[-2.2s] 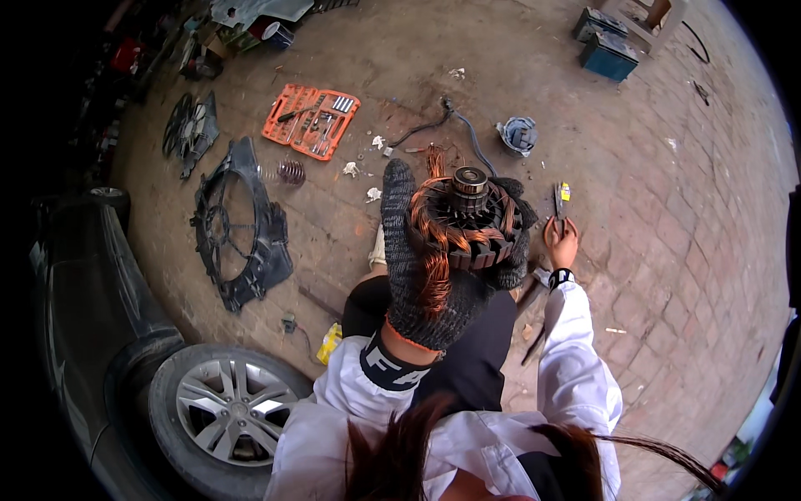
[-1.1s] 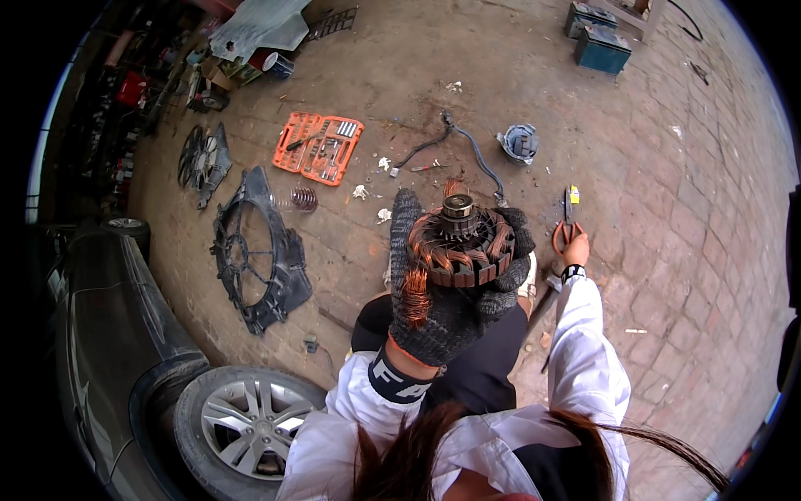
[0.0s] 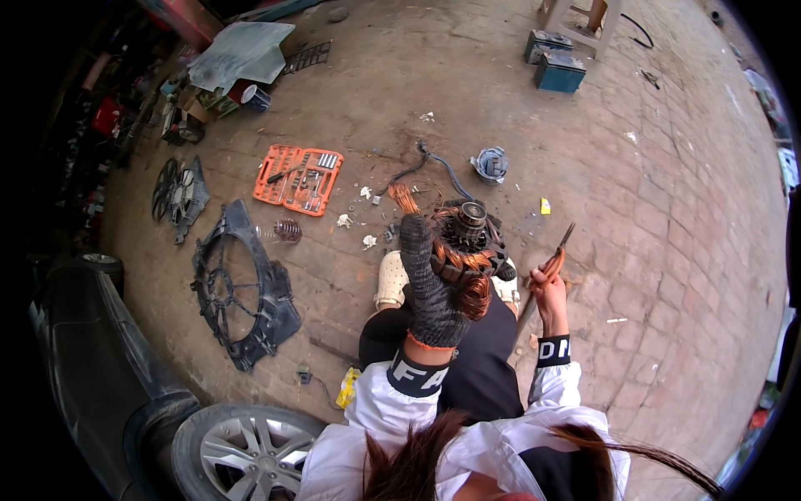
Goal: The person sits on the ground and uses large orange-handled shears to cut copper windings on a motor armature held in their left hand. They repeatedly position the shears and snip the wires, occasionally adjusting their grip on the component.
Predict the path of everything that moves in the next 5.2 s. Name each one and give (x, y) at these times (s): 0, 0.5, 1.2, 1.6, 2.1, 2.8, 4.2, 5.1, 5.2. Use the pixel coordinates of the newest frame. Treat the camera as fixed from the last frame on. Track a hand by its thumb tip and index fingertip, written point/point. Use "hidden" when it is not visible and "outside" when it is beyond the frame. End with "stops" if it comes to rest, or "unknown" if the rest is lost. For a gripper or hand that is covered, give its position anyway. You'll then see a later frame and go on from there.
copper-wound motor armature: (466, 240) (422, 256) (342, 254) (344, 249) (341, 259) (348, 272) (381, 277) stops
large orange-handled shears: (557, 254) (575, 241) (485, 281) (459, 291) (446, 303) (445, 367) (500, 386) stops
left hand: (404, 226)/(454, 212) (361, 247)/(411, 226) (287, 244)/(344, 221) (302, 236)/(346, 219) (311, 231)/(340, 220) (319, 241)/(354, 236) (338, 230)/(384, 232) (338, 232)/(392, 228) (335, 234)/(392, 227)
right hand: (536, 271)/(540, 269) (550, 265)/(551, 266) (479, 361)/(456, 306) (439, 369)/(433, 315) (415, 382)/(424, 332) (463, 447)/(447, 385) (602, 353)/(508, 445) stops

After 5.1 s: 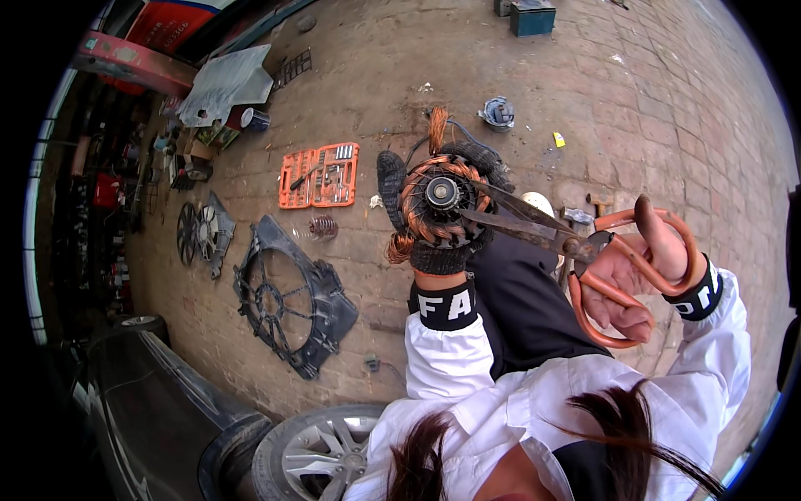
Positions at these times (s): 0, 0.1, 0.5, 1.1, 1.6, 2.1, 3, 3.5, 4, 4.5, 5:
copper-wound motor armature: (444, 200) (441, 198) (429, 195) (425, 195) (437, 180) (430, 180) (436, 192) (444, 175) (451, 169) (455, 169) (439, 192)
large orange-handled shears: (581, 248) (578, 247) (567, 254) (572, 254) (586, 206) (579, 207) (581, 234) (585, 216) (583, 202) (580, 203) (569, 143)
left hand: (388, 176)/(439, 153) (386, 178)/(439, 152) (465, 192)/(452, 160) (471, 191)/(448, 164) (401, 186)/(438, 166) (401, 159)/(442, 159) (458, 199)/(454, 168) (446, 178)/(456, 157) (395, 172)/(451, 149) (404, 171)/(450, 150) (428, 169)/(458, 153)
right hand: (648, 190)/(607, 323) (650, 189)/(604, 323) (645, 197)/(598, 323) (651, 196)/(605, 324) (646, 148)/(617, 285) (640, 151)/(616, 288) (636, 168)/(620, 318) (638, 154)/(617, 294) (635, 148)/(619, 281) (630, 148)/(617, 281) (534, 233)/(557, 202)

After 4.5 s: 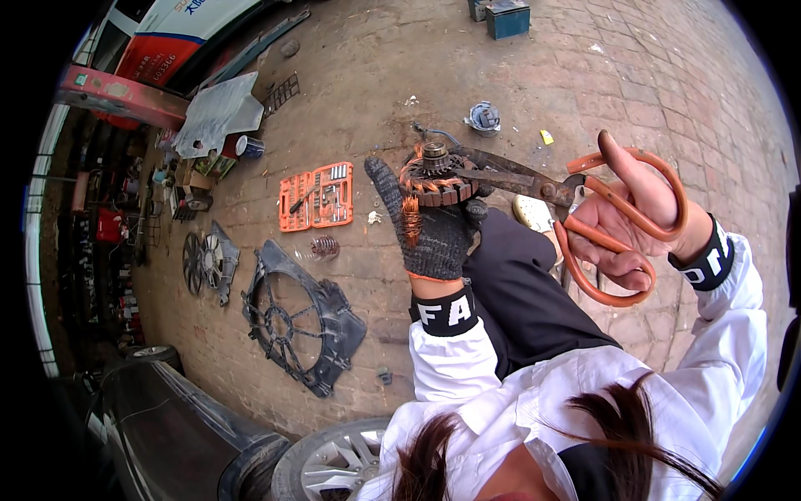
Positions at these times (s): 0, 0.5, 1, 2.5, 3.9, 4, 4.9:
copper-wound motor armature: (438, 175) (426, 198) (405, 212) (408, 202) (442, 179) stops
large orange-handled shears: (557, 193) (540, 137) (491, 165) (533, 270) (559, 212) stops
left hand: (391, 182)/(431, 158) (414, 178)/(440, 160) (411, 198)/(446, 185) (372, 180)/(419, 150) (414, 174)/(449, 155) (398, 165)/(443, 148) (387, 165)/(439, 152)
right hand: (601, 132)/(603, 264) (515, 226)/(536, 194) (464, 267)/(491, 215) (621, 235)/(552, 338) (605, 152)/(591, 285) (606, 153)/(590, 282) (607, 155)/(578, 273)

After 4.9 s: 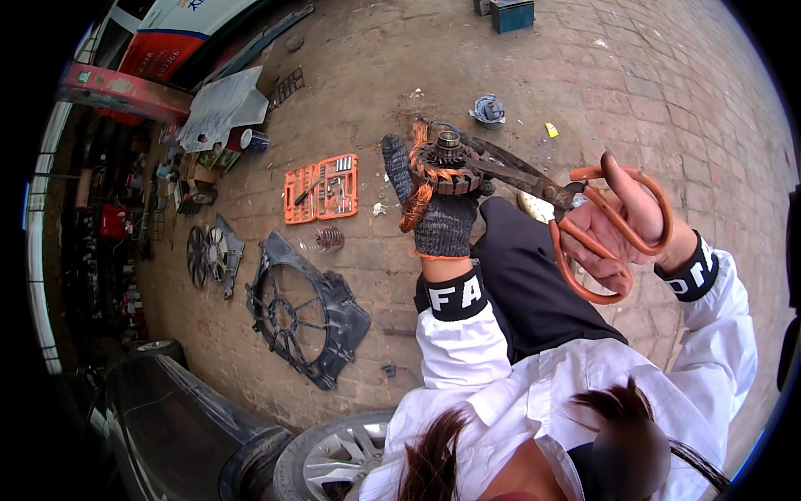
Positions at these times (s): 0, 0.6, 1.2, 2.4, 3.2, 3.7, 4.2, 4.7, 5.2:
large orange-handled shears: (559, 198) (550, 206) (548, 207) (550, 214) (547, 215) stops
left hand: (391, 154)/(443, 141) (392, 159)/(434, 143) (387, 157)/(430, 141) (403, 159)/(439, 136) (478, 183)/(457, 156) (466, 185)/(451, 158) (445, 180)/(441, 156) (446, 182)/(440, 156) (412, 175)/(425, 153)
right hand: (610, 143)/(582, 260) (603, 162)/(574, 267) (605, 168)/(571, 273) (606, 181)/(566, 275) (611, 187)/(568, 279) (608, 184)/(573, 279) (605, 186)/(570, 276) stops

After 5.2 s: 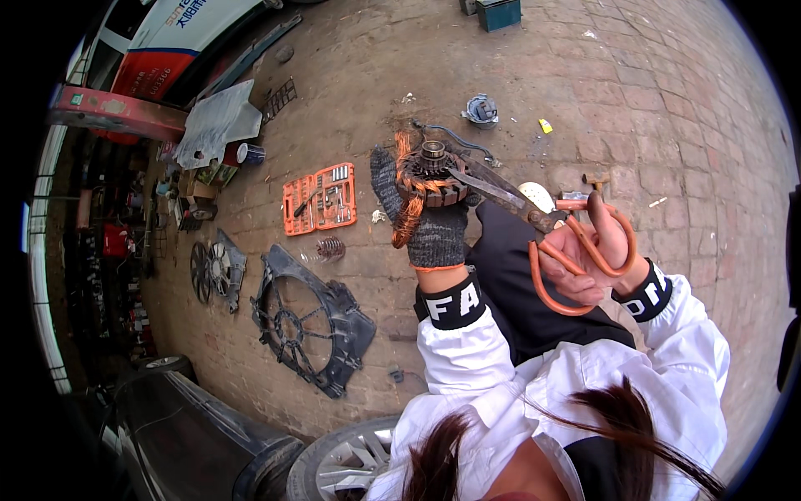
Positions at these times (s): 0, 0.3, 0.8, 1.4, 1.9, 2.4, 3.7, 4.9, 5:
large orange-handled shears: (541, 220) (541, 223) (541, 226) (542, 252) (540, 248) (535, 252) (543, 189) (500, 127) (497, 128)
right hand: (601, 183)/(563, 277) (601, 185)/(565, 278) (600, 193)/(564, 282) (605, 215)/(559, 298) (587, 203)/(572, 286) (582, 208)/(573, 291) (574, 203)/(546, 244) (485, 182)/(498, 176) (484, 180)/(496, 176)

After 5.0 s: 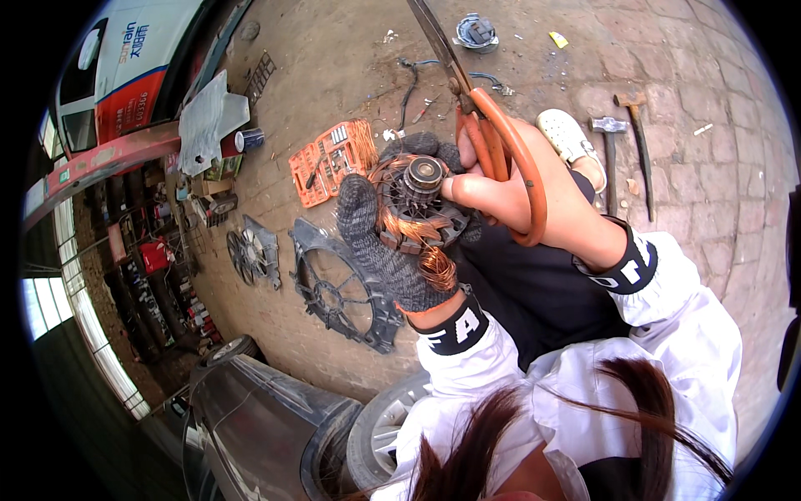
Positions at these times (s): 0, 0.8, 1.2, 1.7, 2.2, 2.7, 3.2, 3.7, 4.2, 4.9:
copper-wound motor armature: hidden hidden (426, 194) (427, 195) (419, 211) (418, 230) (409, 247) (406, 234) (408, 197) (413, 184)
large orange-handled shears: (462, 90) (506, 89) (497, 90) (503, 85) (548, 80) (566, 150) (511, 251) (535, 233) (563, 340) (563, 322)
right hand: (453, 182)/(475, 164) (461, 189)/(502, 156) (463, 177)/(504, 148) (463, 180)/(500, 150) (505, 215)/(524, 165) (479, 307)/(511, 229) (454, 354)/(458, 284) (493, 380)/(481, 250) (662, 385)/(568, 380) (666, 349)/(588, 377)

